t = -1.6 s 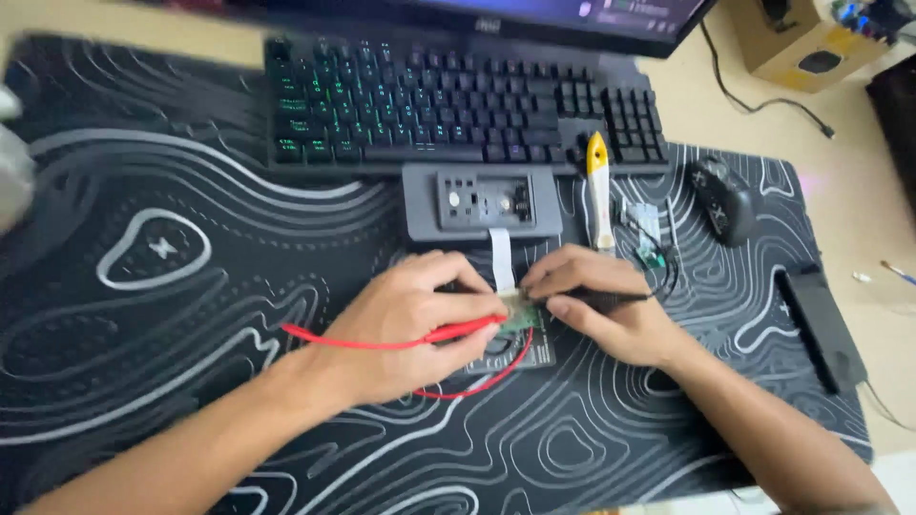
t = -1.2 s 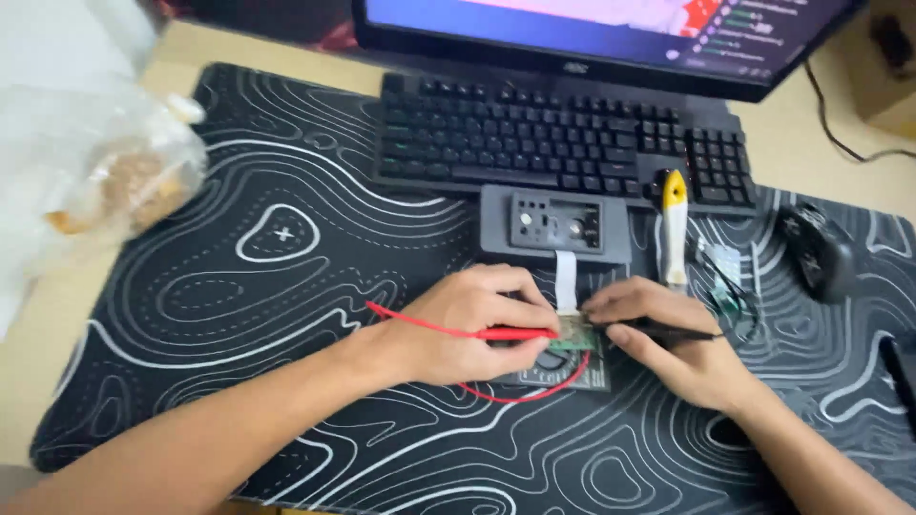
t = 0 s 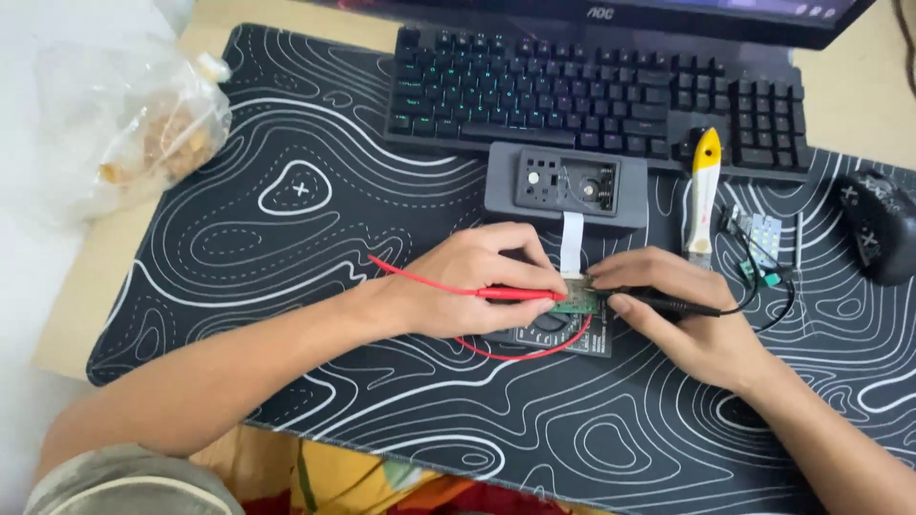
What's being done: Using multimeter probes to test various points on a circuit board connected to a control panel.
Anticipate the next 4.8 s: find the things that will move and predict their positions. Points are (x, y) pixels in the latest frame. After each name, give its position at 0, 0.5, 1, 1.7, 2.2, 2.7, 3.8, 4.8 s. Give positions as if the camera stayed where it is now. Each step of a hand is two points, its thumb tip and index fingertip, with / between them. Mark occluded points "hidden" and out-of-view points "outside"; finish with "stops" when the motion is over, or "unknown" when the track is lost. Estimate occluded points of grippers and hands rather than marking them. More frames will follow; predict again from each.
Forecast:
black multimeter probe: (667, 303) (665, 303) (664, 305) (664, 306) (666, 309) (665, 310) (664, 308) (732, 235)
right hand: (615, 302)/(596, 285) (613, 302)/(595, 285) (612, 305)/(596, 288) (613, 303)/(595, 291) (615, 306)/(597, 293) (612, 306)/(593, 290) (624, 306)/(602, 285) (697, 194)/(665, 185)

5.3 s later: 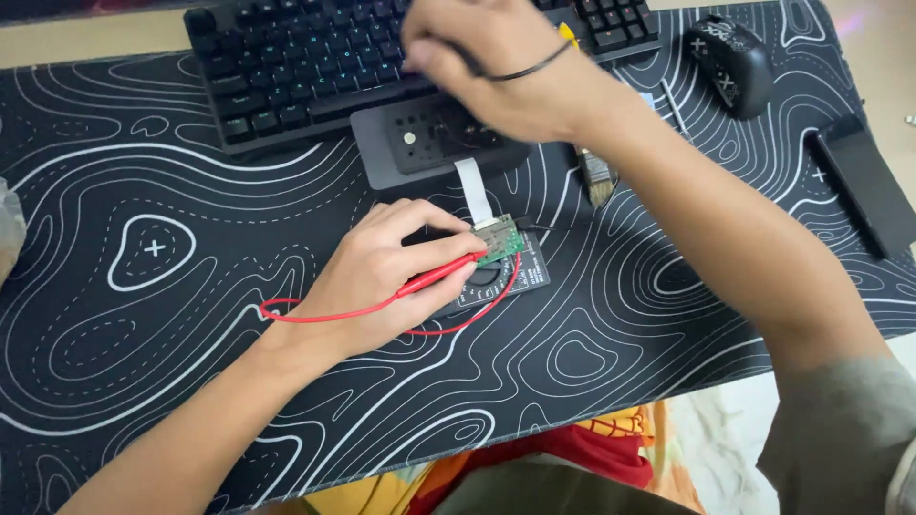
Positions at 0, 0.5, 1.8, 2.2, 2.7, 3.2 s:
black multimeter probe: (467, 60) (646, 36) hidden hidden hidden hidden
black computer mouse: (730, 66) (730, 66) (750, 55) (753, 55) (759, 52) (758, 40)
right hand: (415, 43)/(415, 60) (602, 15)/(564, 30) (726, 69)/(757, 29) (739, 62)/(751, 29) (743, 56)/(755, 25) (747, 54)/(767, 13)

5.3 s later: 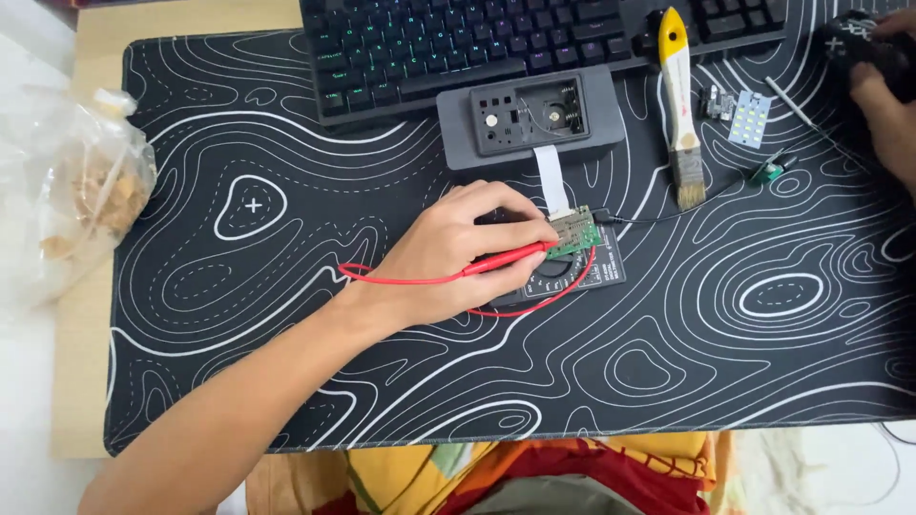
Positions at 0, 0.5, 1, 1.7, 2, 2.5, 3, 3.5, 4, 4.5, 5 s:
black multimeter probe: hidden hidden hidden hidden hidden hidden hidden (820, 198) (663, 238) stops
left hand: (539, 258)/(560, 246) (540, 259)/(560, 244) (540, 256)/(561, 243) (539, 258)/(558, 243) (539, 261)/(561, 245) (539, 262)/(559, 245) (538, 259)/(557, 244) (541, 257)/(559, 246) (540, 252)/(555, 243) (524, 253)/(541, 249) (510, 249)/(528, 243)
right hand: (851, 62)/(875, 29) (855, 68)/(879, 27) (864, 66)/(883, 27) (861, 71)/(885, 31) (850, 60)/(872, 22) (849, 60)/(871, 23) (851, 62)/(875, 23) (742, 161)/(757, 142) (608, 246)/(598, 229) (619, 250)/(597, 233) (623, 248)/(603, 220)

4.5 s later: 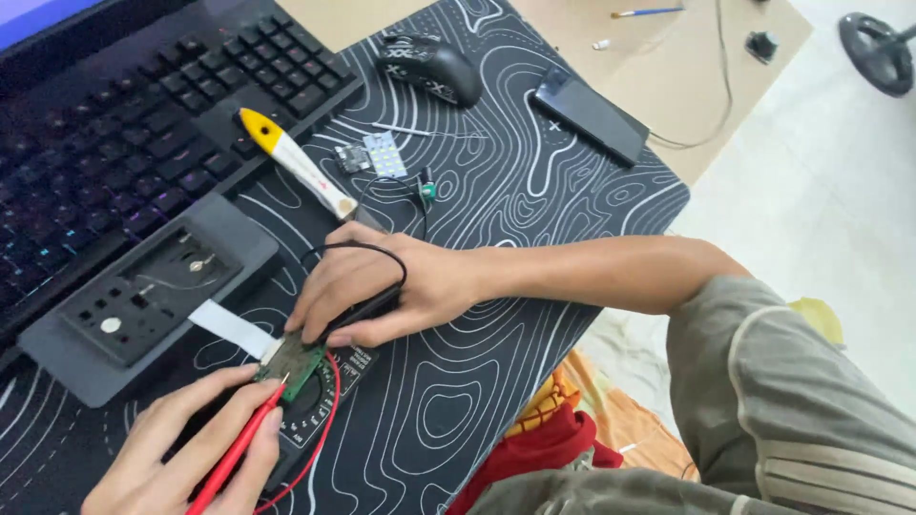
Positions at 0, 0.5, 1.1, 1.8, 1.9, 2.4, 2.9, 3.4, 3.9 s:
red multimeter probe: (240, 445) (239, 431) (236, 436) (245, 427) (241, 428) (235, 436) (238, 437) (245, 432) (253, 431)
black multimeter probe: (364, 310) (363, 303) (365, 298) (376, 292) (377, 289) (378, 287) (378, 288) (403, 234) hidden
left hand: (263, 406)/(277, 389) (256, 403)/(270, 384) (269, 391)/(280, 367) (272, 396)/(280, 373) (270, 398)/(280, 376) (269, 401)/(276, 380) (272, 406)/(278, 375) (278, 401)/(283, 375) (281, 400)/(286, 375)
right hand: (339, 346)/(311, 344) (340, 341)/(306, 330) (343, 336)/(306, 324) (346, 328)/(316, 318) (348, 327)/(318, 316) (351, 322)/(318, 309) (338, 315)/(316, 314) (353, 255)/(330, 235) (427, 82)/(409, 35)

